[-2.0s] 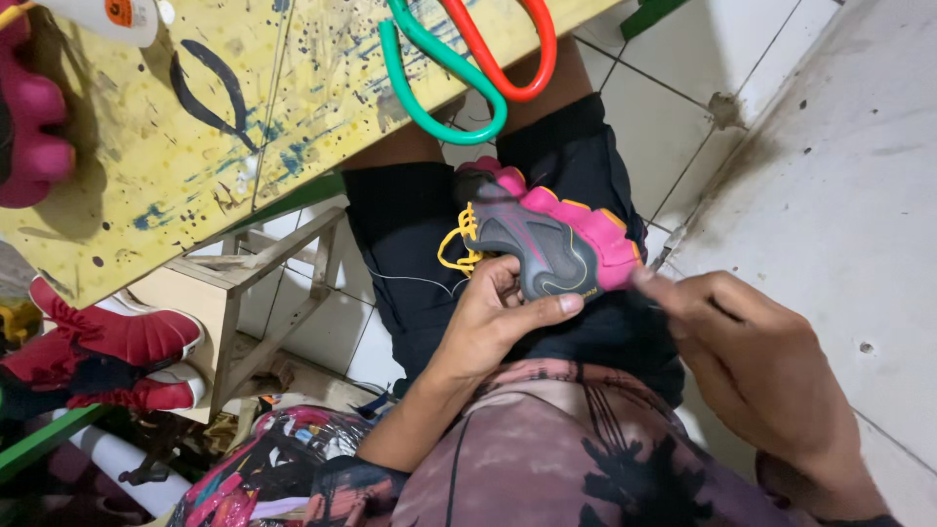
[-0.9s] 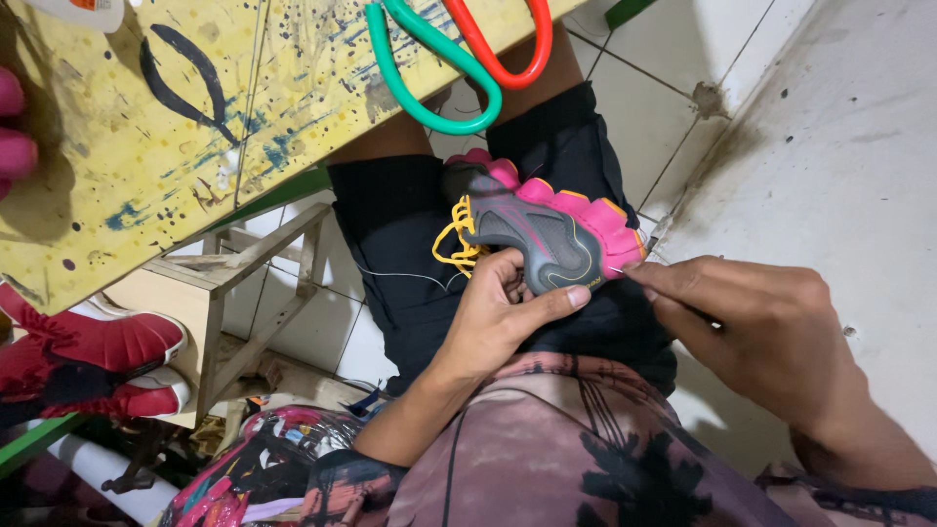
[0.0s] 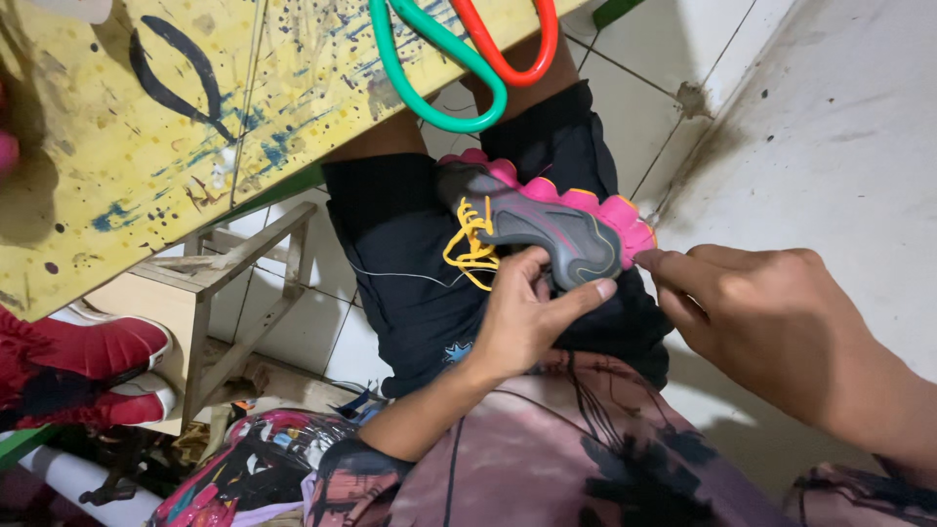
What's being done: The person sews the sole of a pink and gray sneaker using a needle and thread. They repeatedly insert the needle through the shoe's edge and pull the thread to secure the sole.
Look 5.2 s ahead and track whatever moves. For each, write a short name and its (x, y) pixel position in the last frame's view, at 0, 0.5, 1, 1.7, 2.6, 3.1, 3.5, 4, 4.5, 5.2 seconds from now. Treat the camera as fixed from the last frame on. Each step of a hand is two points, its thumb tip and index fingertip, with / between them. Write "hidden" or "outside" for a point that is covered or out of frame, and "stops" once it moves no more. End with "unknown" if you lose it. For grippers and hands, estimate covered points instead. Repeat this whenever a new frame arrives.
pink and gray sneaker with yellow laces: (553, 224) (539, 224) (537, 223) (532, 224) (532, 229) (544, 227) (562, 207) (552, 215) (548, 219) (556, 223)
sewing awl needle with dark handle: (674, 285) (658, 262) (652, 260) hidden hidden hidden (762, 179) (735, 238) (738, 243) (790, 258)
thin sewing thread: (411, 275) (401, 278) (397, 278) (390, 282) (386, 284) (388, 284) (392, 278) stops
left hand: (608, 285)/(576, 288) (609, 271)/(559, 292) (601, 294)/(581, 273) (554, 267)/(564, 258) (556, 280)/(544, 298) (555, 269)/(556, 287) (560, 241)/(570, 244) (534, 226)/(540, 259) (547, 254)/(505, 273) (531, 235)/(511, 257)
right hand: (675, 276)/(664, 282) (652, 263)/(663, 261) (638, 259)/(637, 241) (663, 254)/(649, 250) (689, 271)/(661, 255) (668, 238)/(662, 246) (782, 179)/(772, 162) (715, 214)/(697, 219) (695, 216)/(688, 238) (755, 261)/(700, 223)

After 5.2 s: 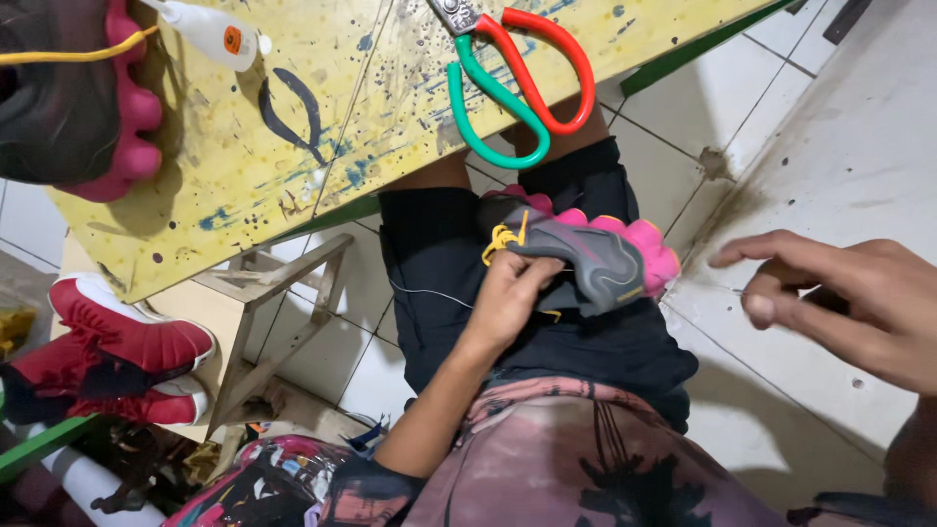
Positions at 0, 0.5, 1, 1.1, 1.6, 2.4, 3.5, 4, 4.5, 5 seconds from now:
pink and gray sneaker with yellow laces: (583, 255) (569, 262) (561, 264) (569, 261) (593, 251) (600, 237) (613, 252) (606, 251) (594, 255) (579, 259)
sewing awl needle with dark handle: (798, 294) (694, 284) (697, 276) (728, 298) hidden hidden hidden hidden hidden (760, 278)
thin sewing thread: (432, 293) (433, 290) (437, 290) (441, 288) (448, 290) (454, 280) (470, 276) (464, 279) (460, 280) (446, 283)
left hand: (559, 265)/(541, 283) (542, 284)/(535, 301) (526, 277)/(507, 293) (539, 271)/(512, 296) (578, 276)/(559, 306) (583, 292)/(588, 309) (618, 275)/(588, 300) (607, 288)/(616, 290) (599, 302)/(607, 296) (570, 303)/(577, 291)
right hand: (765, 295)/(715, 260) (670, 265)/(653, 250) (648, 271)/(644, 267) (712, 290)/(694, 300) (697, 328)/(691, 291) (612, 288)/(693, 230) (622, 306)/(701, 314) (616, 304)/(693, 310) (593, 319)/(687, 326) (794, 209)/(804, 226)

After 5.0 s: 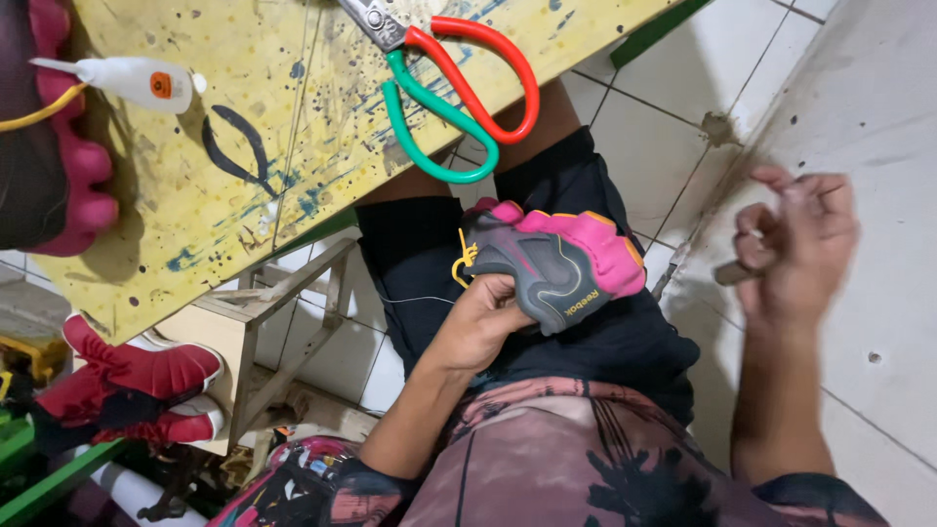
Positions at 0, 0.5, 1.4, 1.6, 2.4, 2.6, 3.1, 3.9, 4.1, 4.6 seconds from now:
sewing awl needle with dark handle: (741, 269) (723, 325) (682, 333) (683, 335) (691, 306) (691, 290) (678, 285) hidden hidden hidden
thin sewing thread: (419, 299) (426, 298) (428, 298) (429, 298) (438, 300) (437, 300) (433, 303) (399, 320) (415, 309) (425, 302)
left hand: (546, 308)/(553, 295) (552, 308)/(559, 297) (554, 306)/(563, 292) (555, 307)/(564, 293) (601, 299)/(606, 292) (605, 295)/(610, 294) (603, 291)/(609, 297) (549, 347)/(555, 349) (575, 284)/(583, 287) (607, 273)/(619, 255)
right hand: (772, 194)/(785, 212) (691, 302)/(679, 264) (661, 320)/(633, 297) (669, 320)/(630, 298) (688, 302)/(661, 285) (679, 290)/(674, 291) (660, 279)/(661, 274) (720, 275)/(627, 214) (664, 283)/(624, 218) (654, 279)/(628, 214)

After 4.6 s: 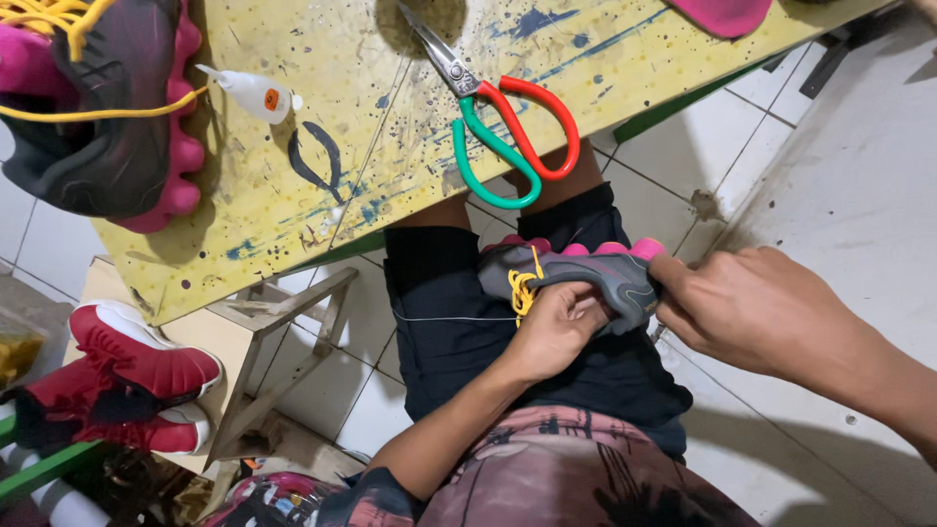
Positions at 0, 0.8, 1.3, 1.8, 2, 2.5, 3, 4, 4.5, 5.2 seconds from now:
pink and gray sneaker with yellow laces: (574, 280) (578, 296) (557, 306) (561, 307) (574, 293) (578, 282) (571, 290) (571, 298) (576, 305) (572, 294)
thin sewing thread: (451, 318) (447, 327) (443, 338) (449, 335) (451, 333) (445, 329) (446, 332) (450, 332) stops
left hand: (621, 304)/(632, 290) (599, 342)/(595, 345) (611, 330)/(613, 316) (603, 314)/(606, 296) (600, 306)/(604, 285) (583, 305)/(593, 292) (572, 299)/(572, 318) (567, 319)/(552, 336) (578, 327)/(569, 337) (574, 311)/(575, 311)
right hand: (666, 309)/(645, 252) (661, 337)/(681, 309) (626, 331)/(633, 300) (641, 321)/(644, 300) (699, 294)/(665, 286) (693, 264)/(672, 261) (710, 278)/(711, 310) (667, 300)/(627, 274) (675, 291)/(671, 298) (710, 331)/(703, 292)

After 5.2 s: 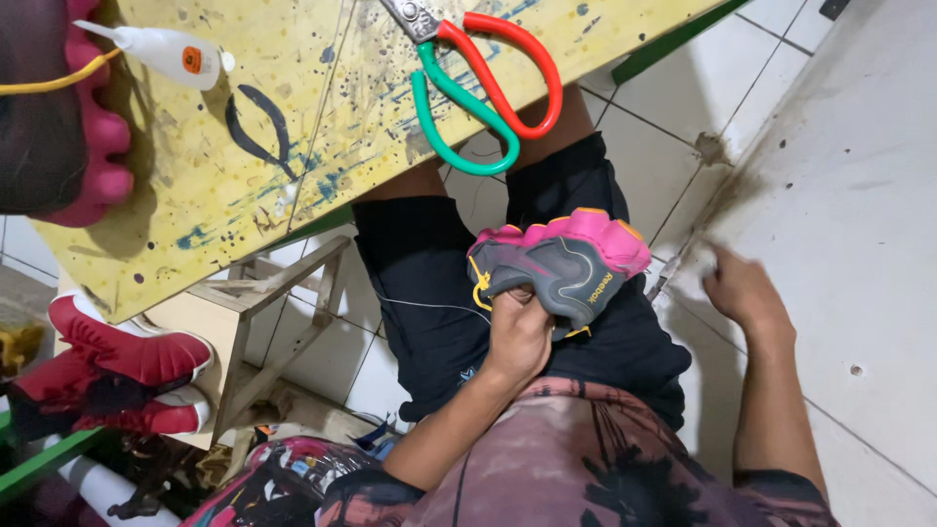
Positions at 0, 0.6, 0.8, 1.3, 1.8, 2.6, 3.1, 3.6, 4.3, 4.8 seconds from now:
pink and gray sneaker with yellow laces: (559, 265) (567, 270) (578, 268) (574, 272) (561, 264) (563, 268) (562, 267) (557, 270) (547, 269) (543, 265)
thin sewing thread: (432, 305) (432, 300) (439, 303) (434, 305) (430, 298) (428, 296) (430, 291) (417, 286) stops
left hand: (562, 283)/(563, 283) (541, 329)/(541, 348) (411, 344)/(424, 363) (580, 312)/(585, 318) (568, 295)/(579, 280) (577, 292)/(586, 275) (573, 291)/(570, 282) (504, 328)/(500, 353) (543, 305)/(553, 297) (537, 288)/(551, 282)
right hand: (711, 289)/(704, 248) (565, 328)/(618, 223) (584, 310)/(638, 215) (597, 335)/(633, 231) (665, 419)/(650, 372) (572, 322)/(649, 330) (571, 316)/(673, 332) (575, 308)/(663, 318) (569, 306)/(643, 316) (569, 303)/(655, 310)

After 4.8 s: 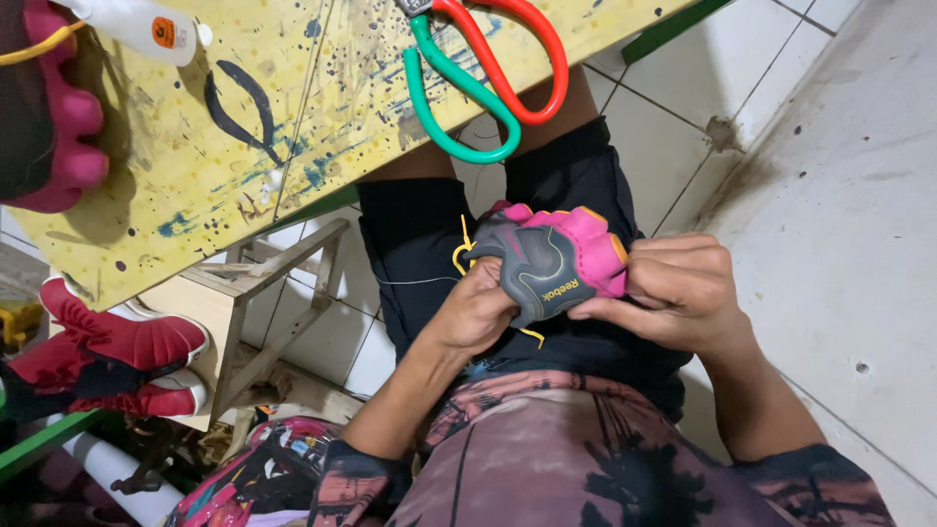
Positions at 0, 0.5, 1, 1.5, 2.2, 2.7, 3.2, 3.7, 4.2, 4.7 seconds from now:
pink and gray sneaker with yellow laces: (546, 259) (544, 250) (549, 246) (545, 249) (556, 251) (560, 256) (557, 256) (550, 254) (556, 239) (557, 240)
sewing awl needle with dark handle: hidden (694, 250) (704, 229) (654, 308) (672, 306) (669, 296) (660, 287) (650, 276) (671, 230) hidden
thin sewing thread: (417, 280) (412, 284) (412, 280) (412, 281) (420, 283) (422, 287) (419, 283) (418, 284) (383, 299) (382, 301)
left hand: (539, 282)/(553, 275) (526, 278)/(529, 284) (532, 285)/(526, 293) (531, 290)/(526, 297) (551, 299)/(550, 298) (578, 299)/(589, 281) (585, 299)/(590, 297) (583, 291)/(584, 295) (526, 267)/(526, 264) (519, 297)/(526, 302)
right hand: (573, 303)/(664, 313) (724, 194)/(742, 179) (713, 206)/(707, 162) (636, 282)/(609, 270) (644, 290)/(626, 271) (653, 286)/(621, 232) (641, 281)/(647, 257) (624, 272)/(628, 229) (647, 235)/(681, 197) (670, 235)/(672, 217)

